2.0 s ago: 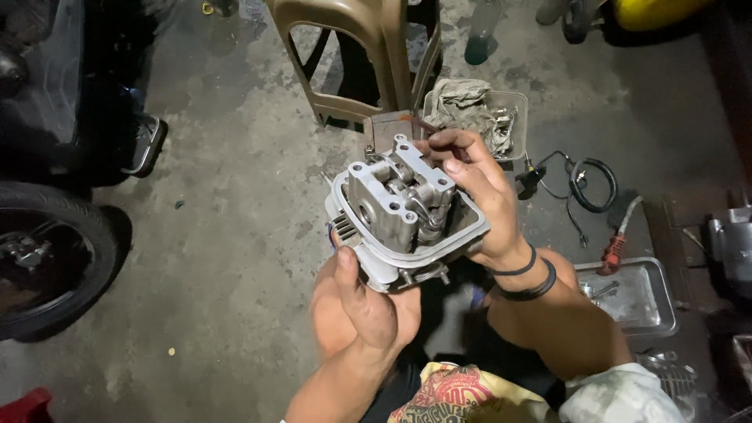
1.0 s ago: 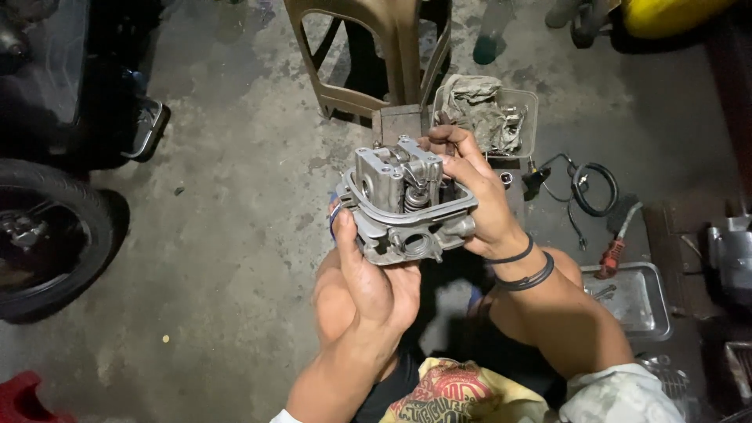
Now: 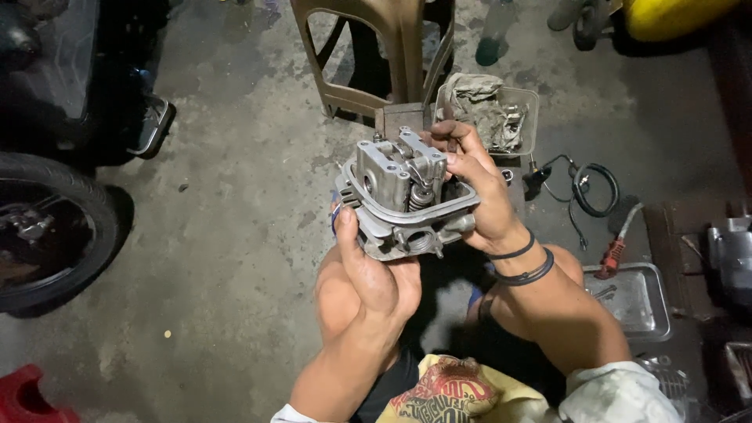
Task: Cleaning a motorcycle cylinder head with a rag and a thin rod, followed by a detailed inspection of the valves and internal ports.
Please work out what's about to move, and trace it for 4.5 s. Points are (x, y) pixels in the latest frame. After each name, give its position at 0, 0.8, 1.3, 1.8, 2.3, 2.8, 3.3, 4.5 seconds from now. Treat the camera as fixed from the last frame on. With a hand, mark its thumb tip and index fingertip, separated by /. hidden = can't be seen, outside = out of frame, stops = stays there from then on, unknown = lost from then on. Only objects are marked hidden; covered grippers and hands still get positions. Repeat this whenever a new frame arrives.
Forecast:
silver motorcycle cylinder head: (405, 196) (416, 210) (414, 214) (406, 218) (405, 217) (407, 218) (439, 224) (517, 247)
thin reddish-brown rod: (449, 116) (527, 128) (507, 148) (499, 150) (495, 152) (492, 152) (601, 152) outside
left hand: (346, 197)/(357, 177) (339, 227)/(357, 188) (336, 228)/(351, 195) (333, 230)/(350, 197) (340, 225)/(351, 191) (350, 222)/(355, 181) (356, 224)/(367, 183) (460, 267)/(446, 157)
right hand: (446, 156)/(437, 127) (474, 222)/(486, 161) (454, 235)/(476, 186) (461, 242)/(472, 189) (452, 231)/(468, 188) (449, 234)/(466, 182) (512, 284)/(535, 247) (570, 351)/(606, 330)

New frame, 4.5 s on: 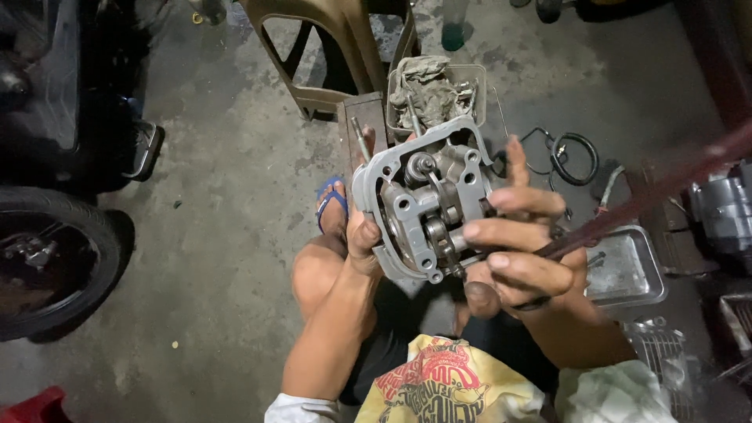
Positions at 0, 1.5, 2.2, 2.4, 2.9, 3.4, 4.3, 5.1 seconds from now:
silver motorcycle cylinder head: (425, 200) (419, 204) (415, 224) stops
thin reddish-brown rod: (652, 196) (640, 235) (639, 320) (636, 326) (640, 307) (641, 313) (641, 286) (641, 282)
left hand: (376, 225)/(372, 130) (365, 230)/(365, 141) (355, 233)/(362, 142) (360, 231)/(366, 142) (361, 234)/(370, 146) (359, 230)/(370, 145) (358, 232)/(370, 149) (355, 233)/(370, 153)
right hand: (472, 287)/(496, 260) (455, 278)/(478, 257) (441, 338)/(454, 304) (447, 326)/(446, 304) (449, 328)/(459, 298) (443, 332)/(455, 303) (444, 308)/(462, 296) (447, 314)/(464, 296)

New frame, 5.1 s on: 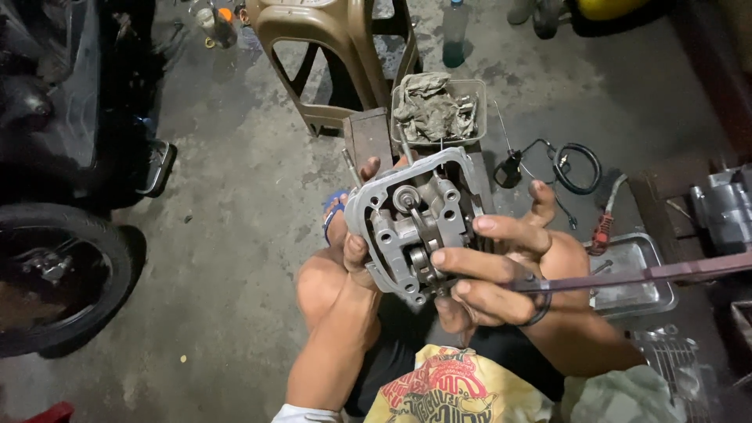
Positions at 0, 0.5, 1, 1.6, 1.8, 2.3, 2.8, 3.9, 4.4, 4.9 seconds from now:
silver motorcycle cylinder head: (418, 221) (422, 220) (421, 220) (419, 220) (421, 217) (420, 217) (422, 215) (262, 187) (260, 194) (269, 189)
thin reddish-brown rod: (640, 276) (637, 296) (633, 281) (636, 271) (634, 279) (631, 274) (634, 249) (427, 101) (427, 108) (415, 104)
left hand: (363, 234)/(377, 160) (364, 234)/(380, 163) (362, 235)/(377, 164) (363, 235)/(376, 162) (364, 230)/(379, 160) (361, 229)/(378, 161) (363, 226)/(380, 160) (206, 205)/(240, 163) (202, 227)/(228, 186) (217, 219)/(239, 188)
right hand: (452, 313)/(469, 293) (455, 322)/(454, 298) (438, 317)/(445, 288) (432, 312)/(449, 287) (439, 314)/(449, 289) (434, 318)/(450, 291) (442, 311)/(456, 290) (413, 134)/(410, 128) (400, 144)/(415, 140) (365, 139)/(372, 118)

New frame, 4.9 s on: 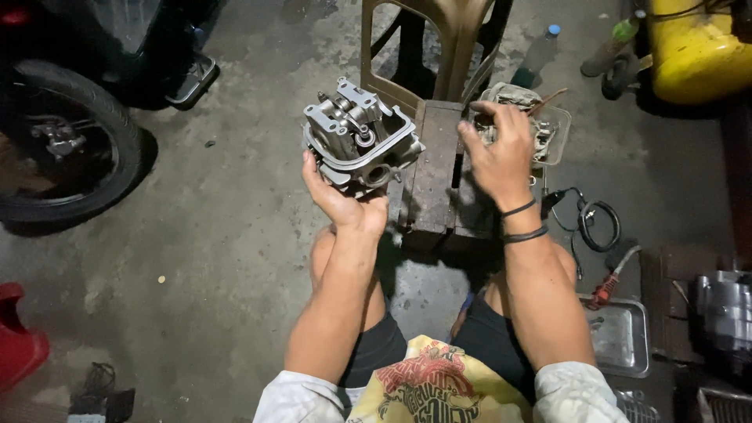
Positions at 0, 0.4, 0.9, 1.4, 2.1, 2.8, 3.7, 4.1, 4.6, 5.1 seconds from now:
silver motorcycle cylinder head: (361, 139) (387, 138) (389, 138) (404, 138) (422, 151) (422, 146) (420, 140) (423, 138) (432, 140) (435, 145)
left hand: (304, 149)/(328, 127) (341, 134)/(370, 123) (335, 136)/(363, 120) (344, 142)/(376, 121) (353, 140)/(396, 123) (352, 135)/(400, 120) (363, 129)/(398, 113) (365, 130)/(404, 115) (375, 129)/(412, 116) (374, 140)/(417, 116)
right hand: (462, 124)/(475, 107) (443, 123)/(418, 101) (454, 127)/(419, 97) (518, 142)/(446, 102) (511, 206)/(462, 143) (515, 173)/(462, 132) (508, 153)/(459, 124) (508, 151)/(461, 123) (516, 154)/(472, 126) (521, 171)/(479, 131)

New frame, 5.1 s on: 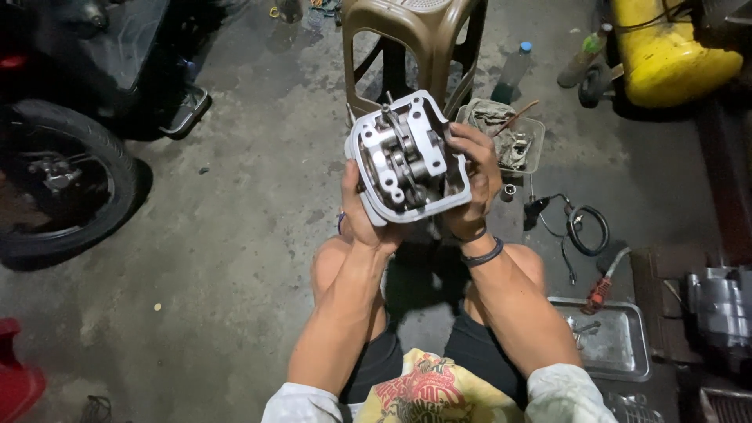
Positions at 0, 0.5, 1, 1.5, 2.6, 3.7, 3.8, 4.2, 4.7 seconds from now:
silver motorcycle cylinder head: (408, 159) (423, 192) (426, 182) (426, 178) (428, 179) (490, 138) (514, 128) (543, 122) (499, 127)
left hand: (350, 157)/(390, 133) (373, 213)/(385, 141) (383, 198)/(388, 132) (386, 190)/(386, 130) (388, 193)/(384, 134) (411, 174)/(387, 146) (398, 160)/(386, 140) (432, 158)/(431, 139) (510, 201)/(498, 136)
right hand: (488, 178)/(449, 144) (521, 202)/(492, 167) (523, 189)/(491, 156) (511, 179)/(489, 145) (504, 171)/(486, 123) (519, 157)/(489, 128) (523, 157)/(493, 128) (539, 160)/(509, 132) (564, 211)/(538, 187)

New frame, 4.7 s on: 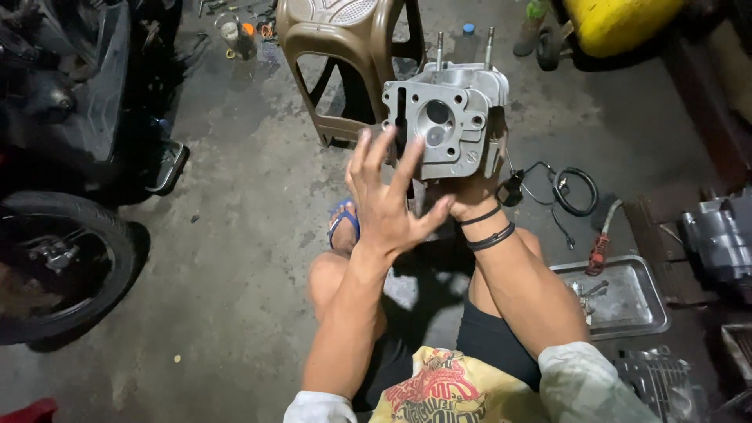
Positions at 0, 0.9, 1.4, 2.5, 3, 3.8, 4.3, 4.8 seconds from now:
silver motorcycle cylinder head: (445, 121) (438, 129) (428, 133) (415, 145) (398, 156) (378, 194) (386, 191) (388, 190)
left hand: (454, 197)/(424, 139) (453, 206)/(426, 153) (440, 223)/(423, 200) (423, 189)/(387, 147) (397, 181)/(359, 164) (356, 184)/(346, 203) (364, 177)/(360, 196) (378, 184)/(363, 170)
right hand: (527, 188)/(497, 170) (532, 185)/(498, 170) (493, 144)/(455, 131) (452, 122)/(433, 120) (406, 154)/(426, 130) (377, 210)/(394, 173) (390, 203)/(403, 172) (398, 219)/(400, 183)

